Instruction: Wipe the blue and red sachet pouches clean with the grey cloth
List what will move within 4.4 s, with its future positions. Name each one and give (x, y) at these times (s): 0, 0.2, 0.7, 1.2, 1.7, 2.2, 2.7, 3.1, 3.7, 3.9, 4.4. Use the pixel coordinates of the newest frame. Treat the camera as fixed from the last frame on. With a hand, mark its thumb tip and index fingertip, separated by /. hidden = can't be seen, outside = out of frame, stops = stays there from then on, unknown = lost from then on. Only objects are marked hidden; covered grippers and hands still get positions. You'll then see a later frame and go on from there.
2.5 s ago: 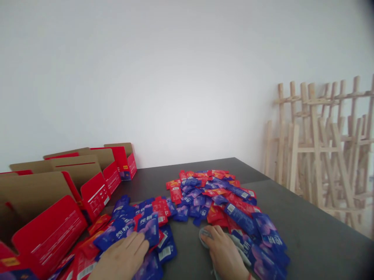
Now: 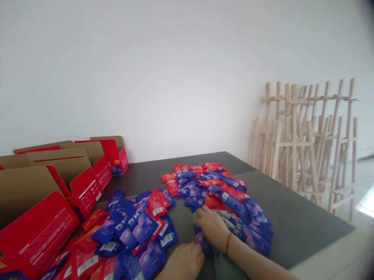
grey cloth: (222, 253) (223, 247) (231, 268) (237, 278) (241, 257) (227, 261) (223, 235) (221, 235) (221, 234) (216, 236) (214, 249)
blue sachet pouch: (202, 238) (201, 237) (203, 235) (198, 228) (202, 236) (204, 238) (157, 216) (149, 211) (151, 214) stops
blue sachet pouch: hidden hidden hidden hidden hidden hidden (192, 200) (192, 200) (192, 199) (197, 217) (195, 223)
left hand: (199, 261)/(198, 263) (198, 259)/(199, 262) (195, 260)/(199, 265) (197, 261)/(199, 265) (199, 267)/(204, 246) (202, 259)/(204, 239) (145, 231)/(155, 222) (155, 221)/(152, 220) (191, 212)/(193, 212) (197, 238)/(200, 236) (197, 248)/(201, 245)
right hand: (199, 226)/(198, 228) (200, 239)/(198, 240) (208, 224)/(202, 223) (210, 244)/(204, 245) (218, 249)/(206, 241) (210, 227)/(202, 226) (213, 233)/(199, 225) (212, 233)/(198, 226) (215, 234)/(199, 225) (217, 234)/(200, 221) (199, 218)/(193, 218)

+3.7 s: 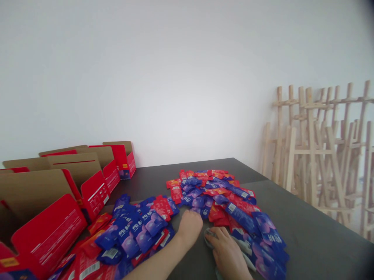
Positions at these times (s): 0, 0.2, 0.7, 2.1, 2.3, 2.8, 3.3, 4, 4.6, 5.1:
grey cloth: (227, 250) (221, 252) (219, 267) outside (236, 267) outside outside outside (224, 256) (226, 253)
blue sachet pouch: (196, 208) (201, 228) (199, 234) (201, 245) (202, 240) (201, 242) (202, 243) (202, 246) (154, 220) (156, 219)
left hand: (195, 222)/(197, 223) (201, 252)/(204, 249) (200, 264)/(205, 260) outside (205, 279)/(208, 277) (200, 277)/(209, 271) (198, 271)/(206, 270) (191, 260)/(200, 259) (147, 228)/(145, 234) (195, 205)/(192, 199)
right hand: (220, 249)/(204, 237) (222, 250)/(205, 233) (203, 229)/(197, 229) (213, 245)/(200, 243) (214, 256)/(202, 258) (210, 250)/(204, 249) (212, 247)/(204, 244) (213, 239)/(204, 236) (214, 247)/(200, 241) (216, 248)/(200, 239)

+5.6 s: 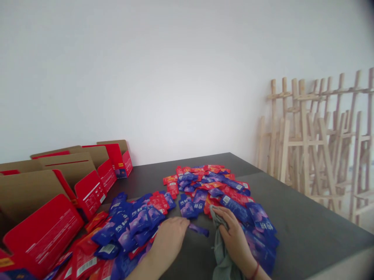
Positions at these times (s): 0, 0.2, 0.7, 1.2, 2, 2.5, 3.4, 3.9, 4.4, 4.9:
grey cloth: (222, 250) (226, 265) (228, 268) (226, 251) (243, 263) (231, 265) (235, 279) (241, 260) (232, 252) (227, 249)
blue sachet pouch: (197, 229) (205, 260) (201, 253) (202, 246) (204, 252) (207, 255) (208, 254) (205, 243) (194, 241) (159, 230)
left hand: (181, 226)/(190, 225) (192, 247)/(205, 245) (200, 278)/(199, 231) (201, 279)/(199, 228) (199, 274)/(202, 229) (211, 268)/(218, 263) (203, 272)/(205, 273) (203, 271)/(201, 273) (182, 250)/(188, 249) unknown
right hand: (221, 226)/(210, 211) (223, 248)/(203, 235) (202, 255)/(198, 252) (208, 279)/(203, 276) (215, 267)/(206, 264) (226, 240)/(210, 226) (206, 238)/(201, 237) (208, 274)/(206, 269) (209, 234)/(204, 233) (211, 236)/(200, 232)

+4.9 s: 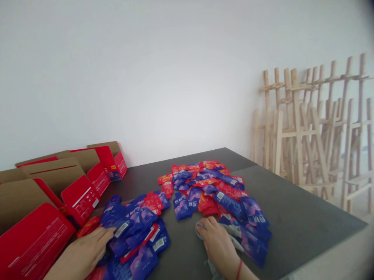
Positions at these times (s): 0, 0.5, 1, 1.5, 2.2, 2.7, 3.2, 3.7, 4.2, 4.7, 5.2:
grey cloth: (221, 245) (216, 248) (209, 263) (208, 272) (207, 275) (214, 274) outside (201, 269) (199, 262) (204, 252) (201, 260)
blue sachet pouch: (147, 234) (117, 227) stops
blue sachet pouch: (182, 207) (183, 208) (191, 231) (195, 239) (194, 237) (195, 236) (201, 251) (192, 247) (191, 248) (148, 215) (147, 217)
right hand: (206, 234)/(195, 230) (207, 234)/(195, 232) (214, 235)/(199, 221) (196, 240)/(189, 236) (201, 243)/(192, 243) (211, 250)/(195, 253) (210, 227)/(195, 217) (201, 253)/(185, 251) (208, 246)/(188, 237) (208, 248)/(188, 235) (191, 227)/(185, 212)

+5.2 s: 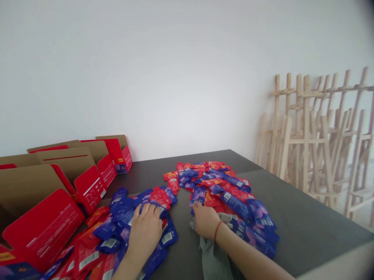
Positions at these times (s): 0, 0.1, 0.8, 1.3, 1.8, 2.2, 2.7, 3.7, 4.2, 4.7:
grey cloth: (213, 250) (213, 250) (213, 250) (227, 249) (237, 254) (227, 255) (220, 256) (221, 256) (216, 264) (226, 248)
blue sachet pouch: (198, 198) (197, 198) (194, 207) (196, 215) (200, 227) (200, 225) (198, 227) (201, 224) (199, 238) (201, 239)
left hand: (156, 217)/(160, 214) (158, 214)/(160, 213) (164, 212)/(166, 203) (192, 218)/(196, 206) (186, 236)/(192, 231) (198, 248)/(202, 247) (200, 253)/(203, 254) (194, 243)/(202, 238) (194, 243)/(199, 220) (185, 256)/(193, 242)
right hand: (198, 224)/(191, 209) (197, 226)/(192, 218) (205, 239)/(194, 236) (216, 225)/(207, 213) (220, 224)/(207, 211) (212, 222)/(204, 222) (202, 224)/(196, 226) (208, 216)/(201, 215) (212, 234)/(196, 222) (211, 243)/(197, 238)

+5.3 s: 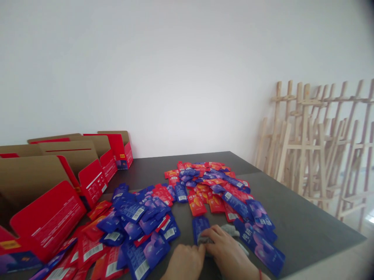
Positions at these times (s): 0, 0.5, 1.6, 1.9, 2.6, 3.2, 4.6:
grey cloth: (227, 241) (226, 245) (256, 252) (242, 251) (230, 257) (236, 257) (235, 246)
blue sachet pouch: (201, 231) (194, 231) (181, 222) stops
blue sachet pouch: (246, 233) (246, 233) (247, 228) (239, 229) (213, 234) (215, 241) (213, 233)
left hand: (195, 256)/(199, 256) (197, 250)/(200, 243) (242, 229)/(245, 228) (233, 231)/(233, 230) (211, 248)/(209, 221) (216, 264)/(212, 220) (215, 278)/(213, 219)
right hand: (209, 248)/(199, 255) (223, 237)/(207, 223) (241, 244)/(229, 242) (248, 256)/(229, 243) (239, 260)/(222, 248) (221, 235)/(210, 230) (215, 251)/(211, 254)

